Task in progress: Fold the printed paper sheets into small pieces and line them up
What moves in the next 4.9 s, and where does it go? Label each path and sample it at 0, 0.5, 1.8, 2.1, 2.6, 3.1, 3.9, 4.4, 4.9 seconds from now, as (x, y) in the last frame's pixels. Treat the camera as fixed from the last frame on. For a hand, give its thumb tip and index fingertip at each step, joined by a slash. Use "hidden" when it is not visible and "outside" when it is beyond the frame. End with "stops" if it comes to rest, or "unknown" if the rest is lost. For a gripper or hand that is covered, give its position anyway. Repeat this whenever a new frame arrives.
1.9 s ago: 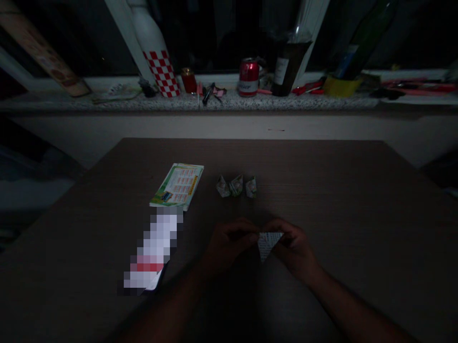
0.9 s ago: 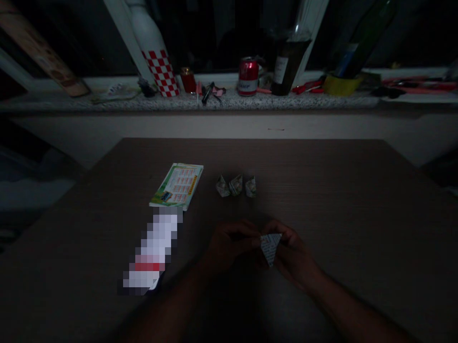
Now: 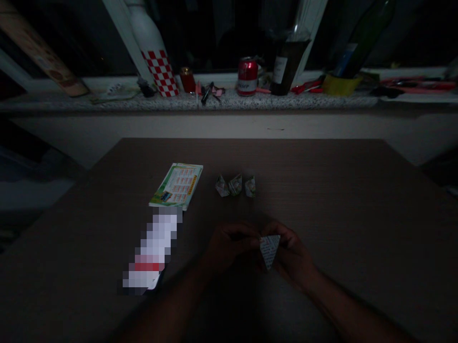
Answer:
folded paper boat: (269, 250) (269, 247) (262, 245) (253, 232) (258, 236) (261, 234) (257, 241) (257, 239) (254, 237)
left hand: (261, 242)/(260, 243) (261, 241)/(259, 241) (254, 229)/(263, 256) (243, 223)/(246, 242) (262, 243)/(262, 229) (259, 238)/(260, 236) (254, 230)/(256, 234) (256, 231)/(253, 235) (249, 228)/(250, 230)
right hand: (266, 245)/(263, 241) (266, 243)/(262, 239) (261, 243)/(268, 241) (256, 247)/(258, 241) (266, 245)/(264, 231) (261, 240)/(260, 244) (254, 249)/(258, 248) (255, 249)/(255, 225) (260, 238)/(258, 239)

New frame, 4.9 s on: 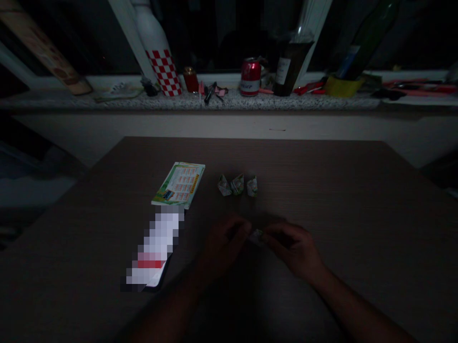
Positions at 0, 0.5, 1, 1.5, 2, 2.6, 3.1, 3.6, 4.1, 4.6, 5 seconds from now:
folded paper boat: (256, 236) (261, 247) (273, 229) (278, 240) (262, 235) (267, 250) (261, 244) (253, 238) (262, 243) (264, 228) (263, 229)
left hand: (251, 227)/(252, 229) (255, 236)/(254, 241) (260, 244)/(259, 247) (276, 254)/(271, 254) (260, 234)/(258, 245) (267, 239)/(264, 256) (263, 234)/(260, 248) (247, 226)/(254, 231) (259, 242)/(261, 243) (257, 231)/(255, 230) (263, 243)/(261, 235)
right hand: (262, 237)/(260, 238) (262, 236)/(261, 240) (286, 213)/(285, 217) (280, 220)/(278, 223) (266, 234)/(268, 254) (270, 234)/(273, 261) (275, 229)/(270, 239) (269, 239)/(267, 239) (263, 244)/(266, 246) (266, 240)/(267, 223) (265, 233)/(265, 228)

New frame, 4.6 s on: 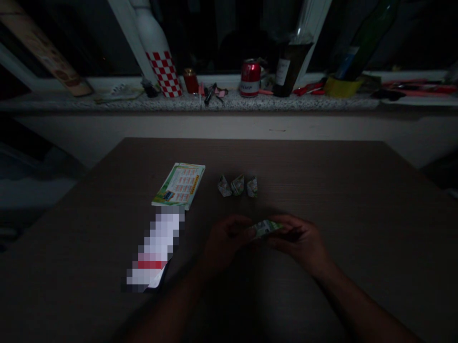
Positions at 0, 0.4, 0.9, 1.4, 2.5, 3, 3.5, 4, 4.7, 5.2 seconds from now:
folded paper boat: (264, 229) (263, 230) (261, 230) (262, 232) (259, 230) (260, 183) (250, 183) (255, 185) (248, 186) (245, 187)
left hand: (256, 232)/(255, 231) (263, 244)/(261, 236) (258, 236)/(261, 230) (263, 243)/(261, 236) (258, 230)/(261, 232) (261, 228)/(254, 197) (261, 229)/(251, 195) stops
right hand: (266, 241)/(267, 224) (265, 234)/(265, 229) (264, 236)/(261, 225) (265, 234)/(270, 231) (265, 236)/(255, 233) (259, 182)/(260, 185) (250, 184)/(251, 189) (255, 183)/(256, 188) (249, 187)/(248, 190) (250, 190)/(246, 193)

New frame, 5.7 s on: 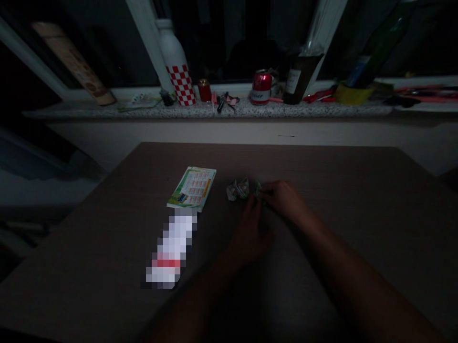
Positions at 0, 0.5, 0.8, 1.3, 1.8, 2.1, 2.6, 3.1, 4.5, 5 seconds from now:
printed paper sheet: (192, 189) (192, 189) (192, 189) (192, 189) (192, 189) (192, 186) (190, 188) (257, 210) (279, 246) (276, 248)
left hand: (273, 233)/(262, 200) (272, 233)/(263, 201) (268, 231)/(264, 204) (215, 213)/(218, 209) (195, 206)/(198, 204) (193, 205)/(196, 203) (197, 205)/(200, 199) (242, 225)/(246, 209) (261, 250)/(277, 241) (257, 241)/(270, 234)
right hand: (261, 195)/(259, 197) (263, 196)/(260, 201) (263, 191)/(260, 196) (221, 200)/(217, 198) (206, 204)/(209, 203) (204, 207)/(207, 206) (208, 196)/(208, 198) (264, 221)/(260, 215) (293, 241)/(283, 235) (282, 247)/(278, 243)

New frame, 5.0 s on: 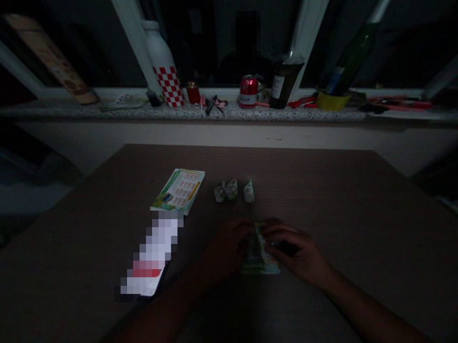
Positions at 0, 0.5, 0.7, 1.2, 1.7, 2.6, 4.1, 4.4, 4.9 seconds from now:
left hand: (245, 244)/(257, 236) (247, 242)/(255, 232) (246, 241)/(251, 231) (252, 246)/(251, 232) (245, 242)/(249, 229) (245, 238)/(241, 231) stops
right hand: (268, 248)/(264, 245) (264, 253)/(262, 250) (263, 254)/(262, 252) (260, 254)/(259, 251) (262, 254)/(259, 250) (261, 254)/(258, 251) stops

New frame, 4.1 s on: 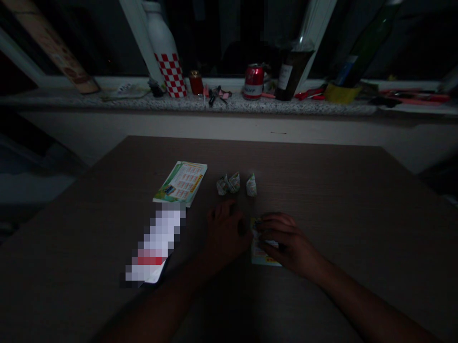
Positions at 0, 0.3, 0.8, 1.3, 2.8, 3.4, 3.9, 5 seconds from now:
left hand: (247, 229)/(244, 224) (250, 232)/(243, 225) (249, 232)/(244, 224) (250, 232)/(244, 225) (250, 232)/(244, 226) (248, 231)/(244, 223) (258, 244)/(264, 239) (254, 250)/(275, 244)
right hand: (261, 246)/(258, 243) (262, 246)/(257, 242) (261, 246)/(257, 242) (261, 246)/(257, 242) (260, 246)/(257, 242) (261, 247)/(258, 244) (260, 247)/(257, 244) (280, 244)/(281, 247)

